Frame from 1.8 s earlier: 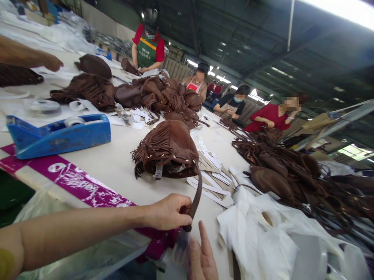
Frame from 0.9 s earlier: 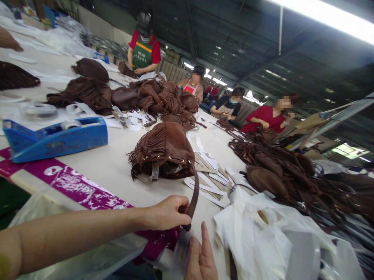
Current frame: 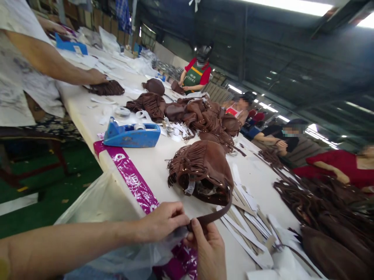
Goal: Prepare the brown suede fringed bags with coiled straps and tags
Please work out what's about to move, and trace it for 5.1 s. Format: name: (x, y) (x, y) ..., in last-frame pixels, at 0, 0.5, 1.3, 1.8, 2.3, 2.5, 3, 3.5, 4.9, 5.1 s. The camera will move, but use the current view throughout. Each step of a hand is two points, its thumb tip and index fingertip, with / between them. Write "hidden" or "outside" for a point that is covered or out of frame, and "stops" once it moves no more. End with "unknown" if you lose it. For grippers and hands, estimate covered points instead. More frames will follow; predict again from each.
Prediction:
brown suede fringed bag: (202, 172) (202, 172) (202, 170) (205, 171) (203, 171) (204, 169) (202, 169) (199, 167) (201, 163) (197, 161)
short translucent strap sleeve: (164, 249) (158, 247) (173, 245) (173, 246) (181, 234) (185, 233) (213, 228) (233, 217) (286, 237) (287, 204)
left hand: (192, 224)/(182, 224) (177, 247)/(179, 243) (204, 224)/(196, 237) (207, 212)/(205, 211) (199, 223)/(199, 221) (203, 220)/(205, 221) (224, 217)/(224, 216) (241, 204)/(232, 206) (250, 203)/(253, 211) (249, 195)/(241, 203)
right hand: (194, 218)/(191, 218) (190, 217)/(190, 221) (195, 219)/(196, 224) (200, 223)/(193, 220) (204, 227)/(201, 225) (209, 227)/(207, 228) (237, 223)/(235, 233) (239, 190)/(237, 196) (298, 248)/(274, 230) (291, 207)/(275, 193)

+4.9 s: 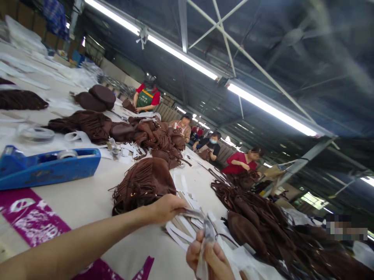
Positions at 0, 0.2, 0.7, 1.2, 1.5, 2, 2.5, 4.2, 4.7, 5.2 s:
brown suede fringed bag: (145, 187) (142, 186) (147, 188) (153, 198) (154, 194) (151, 191) stops
short translucent strap sleeve: (206, 232) (206, 205) (178, 199) (174, 201) (178, 207) (173, 248) (149, 263) (135, 211) (138, 213) (137, 214)
left hand: (186, 213)/(189, 219) (185, 206)/(180, 215) (174, 202)/(176, 211) (173, 202)/(171, 210) (178, 203)/(172, 213) (168, 242)/(166, 239) (150, 253)/(149, 250) (136, 222)/(131, 225) (138, 208)/(134, 222) (138, 208)/(136, 221)
right hand: (209, 237)/(200, 230) (206, 206)/(200, 198) (181, 204)/(172, 190) (176, 208)/(167, 193) (182, 221)/(171, 206) (181, 229)/(174, 243) (158, 251)/(155, 261) (132, 227)/(127, 227) (186, 214)/(179, 211) (185, 210)/(183, 216)

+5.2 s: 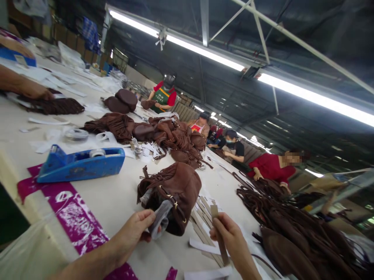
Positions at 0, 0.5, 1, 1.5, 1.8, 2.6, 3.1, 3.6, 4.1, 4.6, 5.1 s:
brown suede fringed bag: (172, 194) (172, 199) (172, 200) (173, 201) (173, 203) (172, 200) stops
short translucent strap sleeve: (160, 219) (163, 232) (162, 234) (161, 229) (161, 229) (165, 220) (162, 216) (160, 219) (154, 213) hidden hidden
cardboard paper strip: (220, 235) (164, 253) (158, 255) (153, 256) (152, 259) (154, 228) (152, 243) (149, 240) (156, 218) (158, 221) (162, 219)
left hand: (161, 213)/(159, 226) (162, 230)/(156, 241) (155, 234)/(151, 245) (153, 226)/(149, 239) (154, 227)/(150, 239) (151, 227)/(152, 210) (150, 220)/(145, 224) (149, 219)/(152, 219) (149, 221)/(155, 225) (151, 223)/(147, 231) (156, 225)/(148, 230)
right hand: (212, 220)/(209, 227) (164, 247)/(163, 263) (155, 241)/(153, 240) (151, 240)/(154, 229) (152, 242)/(152, 233) (157, 225)/(159, 217) (151, 243)/(152, 246) (156, 246)/(155, 237) (157, 224)/(156, 230) (161, 217)/(166, 205) (161, 215)/(161, 220)

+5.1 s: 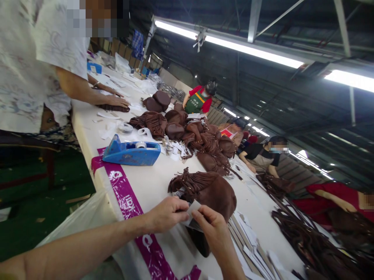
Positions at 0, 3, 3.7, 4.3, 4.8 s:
brown suede fringed bag: (206, 199) (213, 203) (213, 205) (213, 208) (212, 209)
short translucent strap sleeve: hidden (224, 253) (225, 258) (223, 263) (226, 270)
cardboard paper strip: (193, 215) (213, 254) (214, 257) (210, 260) (215, 270)
left hand: (188, 219)/(181, 220) (226, 268)/(217, 263) (220, 259)/(211, 266) (223, 267)/(212, 273) (226, 276)/outside
right hand: (193, 211)/(192, 215) outside (219, 273)/outside (211, 270)/(216, 273) (214, 279)/(212, 278)

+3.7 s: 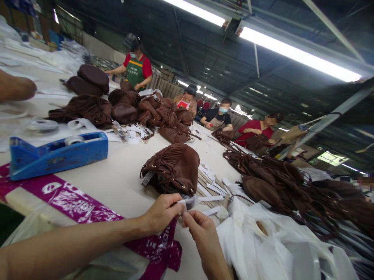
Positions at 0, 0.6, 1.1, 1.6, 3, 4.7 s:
brown suede fringed bag: (172, 170) (173, 172) (171, 174) (172, 175) (173, 175) (168, 160)
short translucent strap sleeve: (189, 202) (191, 211) (191, 218) (180, 216) (193, 206) (187, 189)
cardboard paper strip: (182, 206) (182, 216) (183, 225) (177, 224) (191, 209) (188, 192)
left hand: (184, 206)/(179, 214) (185, 209)/(181, 218) (187, 214)/(184, 222) (183, 227)/(181, 220) (158, 198)/(164, 182) (167, 165)/(165, 166)
right hand: (184, 215)/(184, 226) (180, 217)/(184, 216) (182, 221)/(182, 221) (187, 220)/(185, 224) (194, 200)/(194, 207) (158, 228)/(156, 225)

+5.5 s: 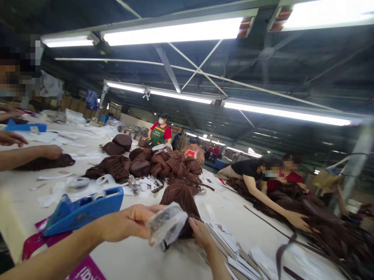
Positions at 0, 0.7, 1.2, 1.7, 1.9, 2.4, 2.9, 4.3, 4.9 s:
brown suede fringed bag: (180, 206) (178, 209) (176, 210) (177, 211) (177, 214) (171, 227) (179, 217) (192, 210) (184, 201)
long strap in translucent sleeve: (167, 224) hidden hidden outside outside outside outside outside outside
left hand: (154, 234)/(151, 246) (196, 272)/(223, 259) (170, 255)/(168, 262) (178, 246)/(175, 258) (175, 245)/(173, 255) (173, 278)/(172, 268) (187, 253)/(181, 252) unknown

